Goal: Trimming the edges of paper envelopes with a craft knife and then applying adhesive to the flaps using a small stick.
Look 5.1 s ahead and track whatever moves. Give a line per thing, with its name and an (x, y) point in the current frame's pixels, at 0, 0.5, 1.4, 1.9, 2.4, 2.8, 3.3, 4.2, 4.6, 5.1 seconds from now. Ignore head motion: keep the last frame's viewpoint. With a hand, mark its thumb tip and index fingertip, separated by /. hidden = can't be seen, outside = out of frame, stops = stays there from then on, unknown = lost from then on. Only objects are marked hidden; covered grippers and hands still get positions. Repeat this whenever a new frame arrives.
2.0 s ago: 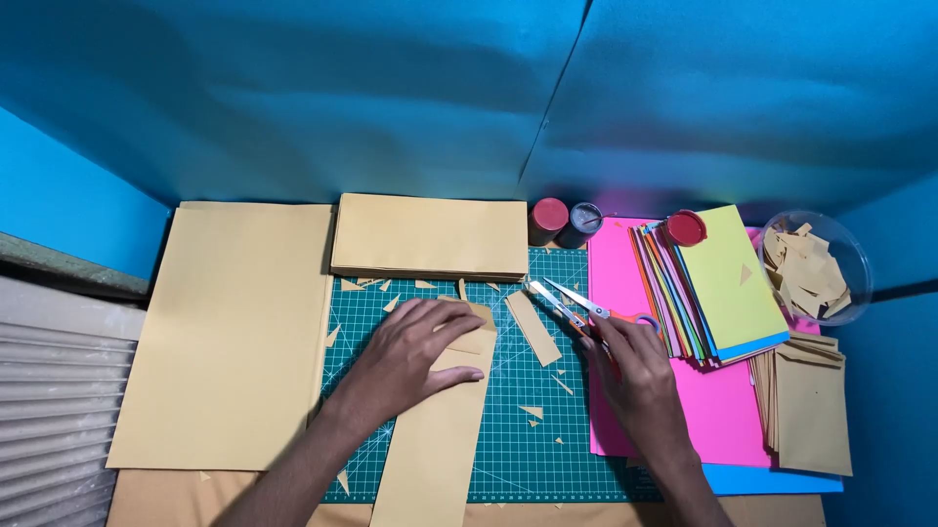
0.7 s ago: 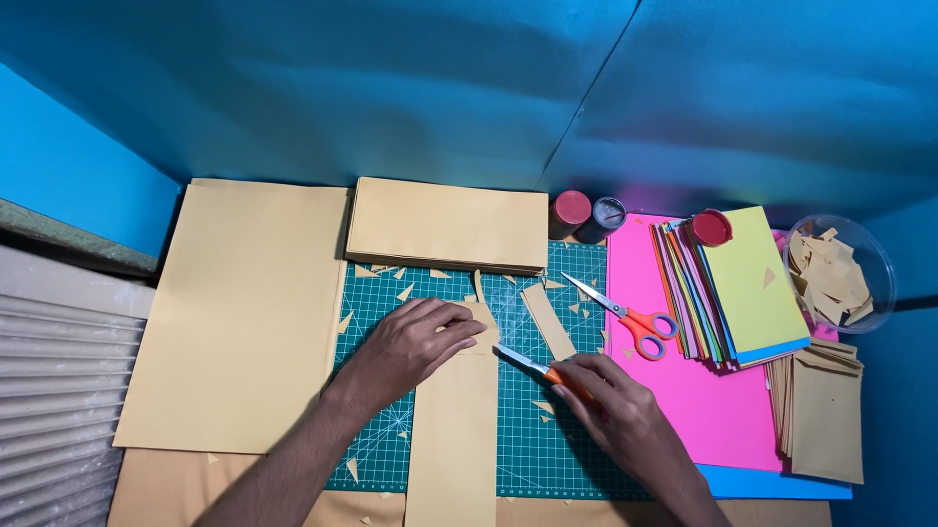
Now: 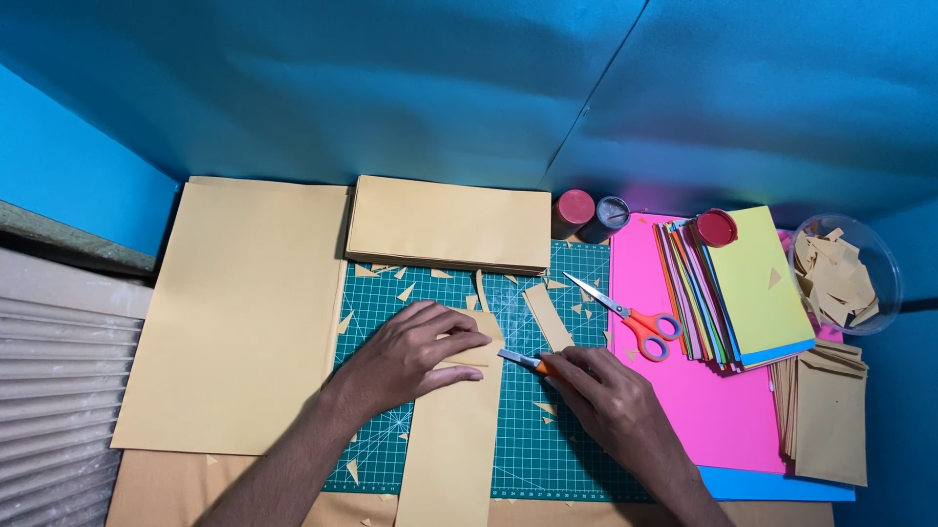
left hand: (475, 378)/(486, 337) (486, 394)/(508, 354) (463, 392)/(507, 369) (475, 401)/(505, 367) (466, 393)/(508, 364) (467, 394)/(507, 365) (481, 398)/(498, 363) (480, 400)/(500, 365) (484, 402)/(501, 363) (481, 409)/(502, 372)
right hand: (555, 384)/(543, 352) (556, 387)/(539, 358) (563, 382)/(542, 354) (563, 385)/(540, 353) (561, 384)/(540, 352) (569, 379)/(546, 349) stops

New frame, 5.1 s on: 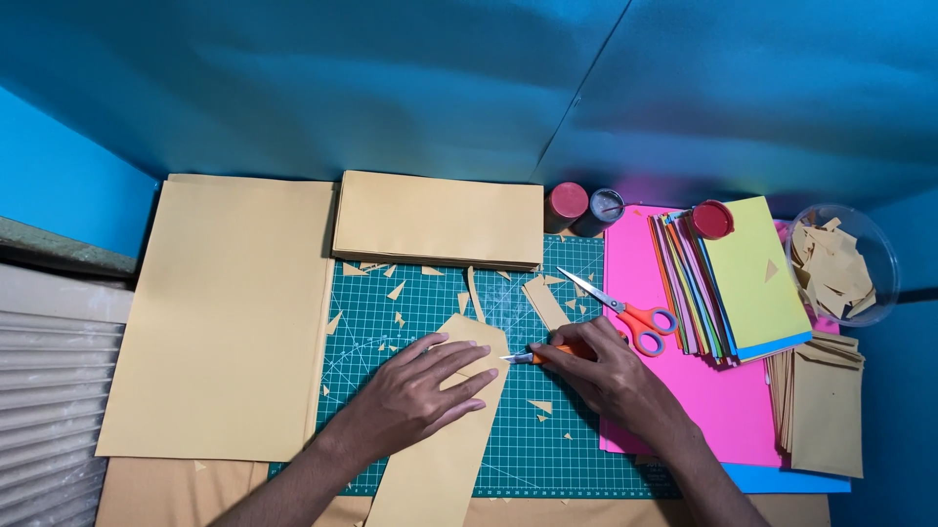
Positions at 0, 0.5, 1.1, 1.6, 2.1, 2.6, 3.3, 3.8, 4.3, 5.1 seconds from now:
orange craft knife: (551, 353) (550, 351) (548, 349) (546, 344) (546, 345) (543, 344) (540, 343) (537, 343) (532, 344) (529, 341)
right hand: (562, 373)/(533, 344) (559, 371)/(530, 343) (557, 366)/(528, 340) (556, 362)/(529, 337) (558, 360)/(529, 338) (553, 359)/(525, 337) (552, 360)/(524, 335) (553, 358)/(524, 332) (537, 360)/(512, 337) (537, 356)/(513, 332)

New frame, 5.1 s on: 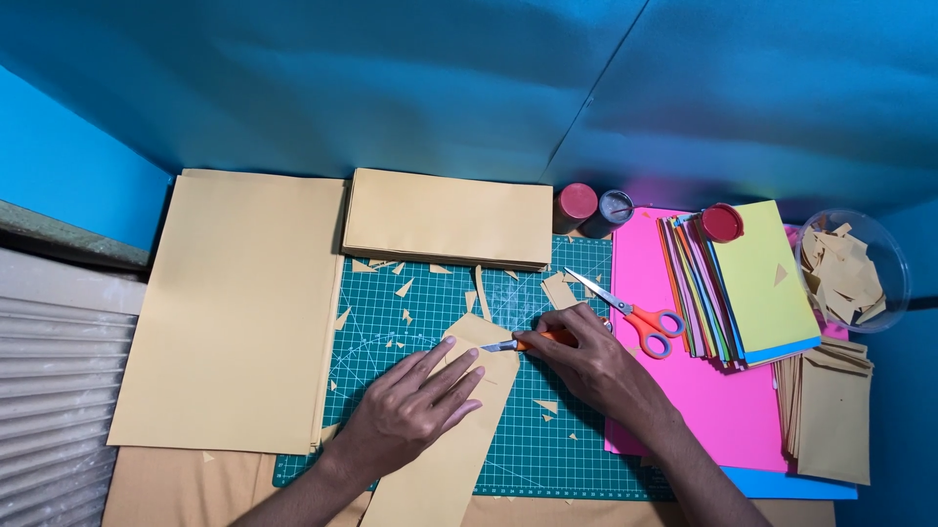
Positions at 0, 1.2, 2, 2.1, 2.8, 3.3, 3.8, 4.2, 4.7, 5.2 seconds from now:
orange craft knife: (535, 341) (526, 338) (520, 337) stops
right hand: (542, 357)/(519, 331) (538, 353)/(510, 326) (535, 349)/(503, 323) (534, 350)/(505, 322) (535, 352)/(499, 325) (537, 349)/(500, 323) (528, 347)/(496, 322) (521, 348)/(499, 318) (521, 347)/(502, 318) (528, 347)/(509, 320)

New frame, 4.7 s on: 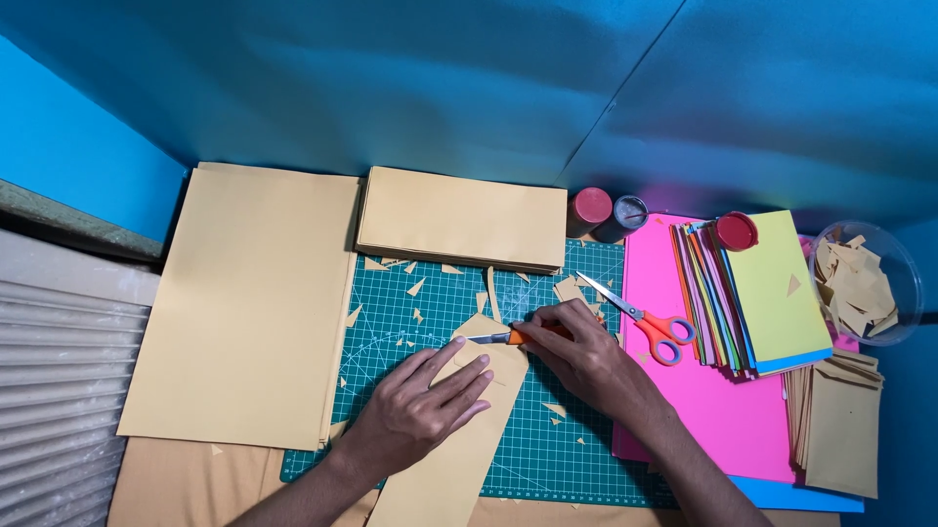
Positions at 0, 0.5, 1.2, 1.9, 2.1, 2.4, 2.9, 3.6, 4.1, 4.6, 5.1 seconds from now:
orange craft knife: (525, 337) (528, 337) (527, 351) (518, 342) (516, 341) (515, 339) (511, 335) (512, 337) (513, 334) (525, 324) (599, 316)
tan paper flap offcut: hidden hidden hidden hidden hidden hidden hidden hidden hidden (477, 357) (513, 389)
left hand: (482, 405)/(491, 372) (481, 405)/(493, 372) (481, 406)/(491, 371) (481, 405)/(491, 371) (480, 406)/(490, 372) (481, 406)/(491, 371) (480, 406)/(492, 373) (481, 406)/(491, 372) (479, 406)/(490, 372) (480, 405)/(491, 374) (475, 414)/(509, 401)
right hand: (532, 349)/(514, 320) (539, 349)/(521, 322) (533, 365)/(515, 335) (520, 354)/(512, 328) (521, 352)/(509, 327) (517, 355)/(505, 326) (512, 349)/(500, 320) (517, 351)/(501, 323) (518, 348)/(500, 321) (531, 341)/(525, 307) (598, 333)/(584, 319)

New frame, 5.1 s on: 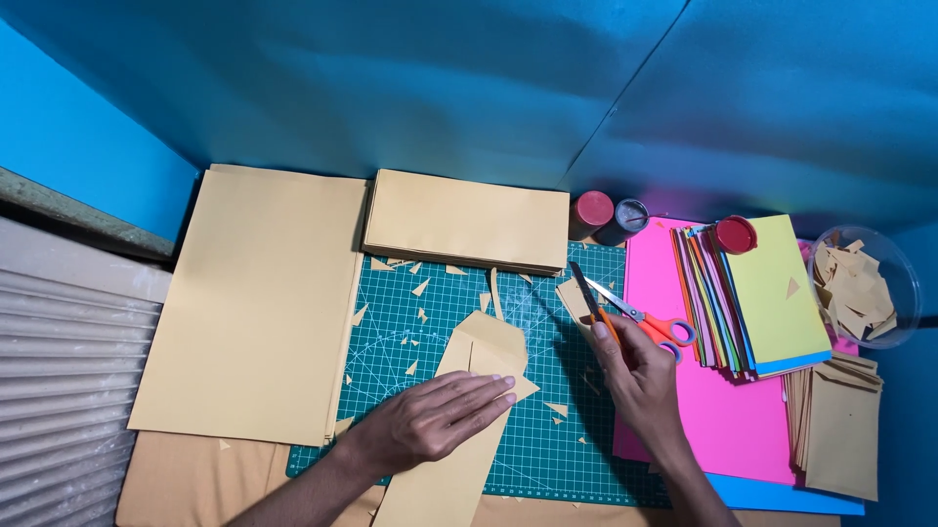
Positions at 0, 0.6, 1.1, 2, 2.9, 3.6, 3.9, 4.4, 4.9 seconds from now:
long tan paper envelope: (451, 439) (453, 443) (453, 443) (449, 440) (466, 444) (496, 387) (504, 366) (519, 320) (451, 260)
orange craft knife: (601, 316) (636, 335) (676, 319) (685, 347) stops
tan paper flap offcut: (516, 388) (518, 387) (510, 379) (510, 381) (597, 352) hidden hidden hidden hidden
left hand: (478, 412)/(512, 398) (504, 399)/(519, 370) (481, 361)/(478, 322) (487, 399)/(476, 322) (482, 345)/(480, 333) (505, 320)/(497, 297) (489, 302)/(478, 297) (498, 305)/(489, 294) (428, 268)/(419, 265)
right hand: (600, 333)/(585, 320) (625, 354)/(631, 304) (652, 343)/(671, 290) (510, 384)/(534, 320) (571, 357)/(582, 313) (548, 298)/(541, 289) (531, 320)/(528, 306) (535, 316)/(532, 313) (518, 340)/(518, 315)

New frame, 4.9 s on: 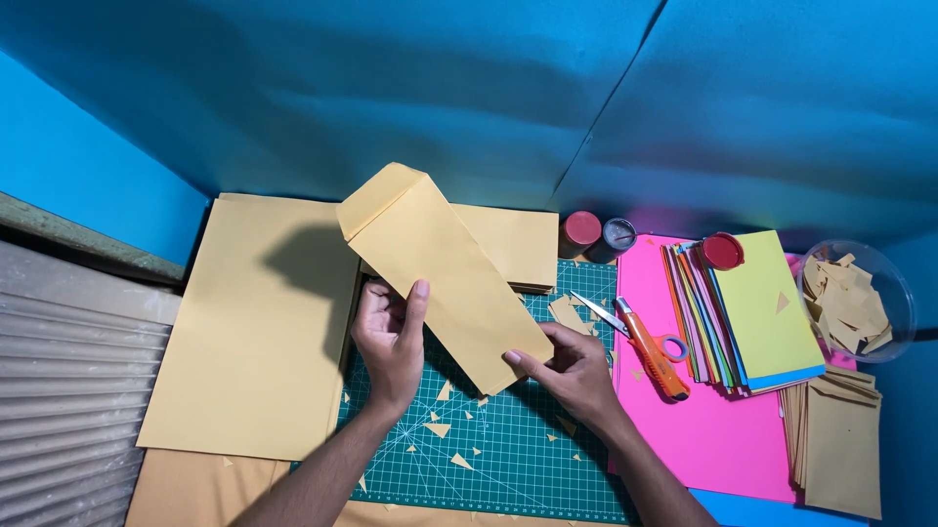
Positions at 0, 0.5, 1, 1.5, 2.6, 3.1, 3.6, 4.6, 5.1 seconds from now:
long tan paper envelope: (444, 280) (436, 276) (444, 271) (487, 271) (485, 410) (470, 406) (459, 420) (438, 433) (417, 436)
small glue stick: (624, 237) (624, 237) (624, 237) (624, 237) (624, 237) (624, 237) (625, 234) (643, 263) (529, 314)
left hand: (422, 288)/(414, 285) (420, 285)/(402, 270) (419, 290)/(401, 273) (409, 289)/(413, 294) (489, 353)/(494, 309) (479, 333)/(475, 284) (486, 346)/(500, 320) (486, 351)/(495, 328) (478, 364)/(475, 318)
right hand: (510, 357)/(510, 332) (521, 346)/(533, 307) (551, 322)/(562, 298) (597, 308)/(607, 289) (546, 326)/(550, 300) (603, 295)/(608, 273) (633, 236)/(634, 225) (652, 245)/(658, 240) (549, 326)/(546, 297)

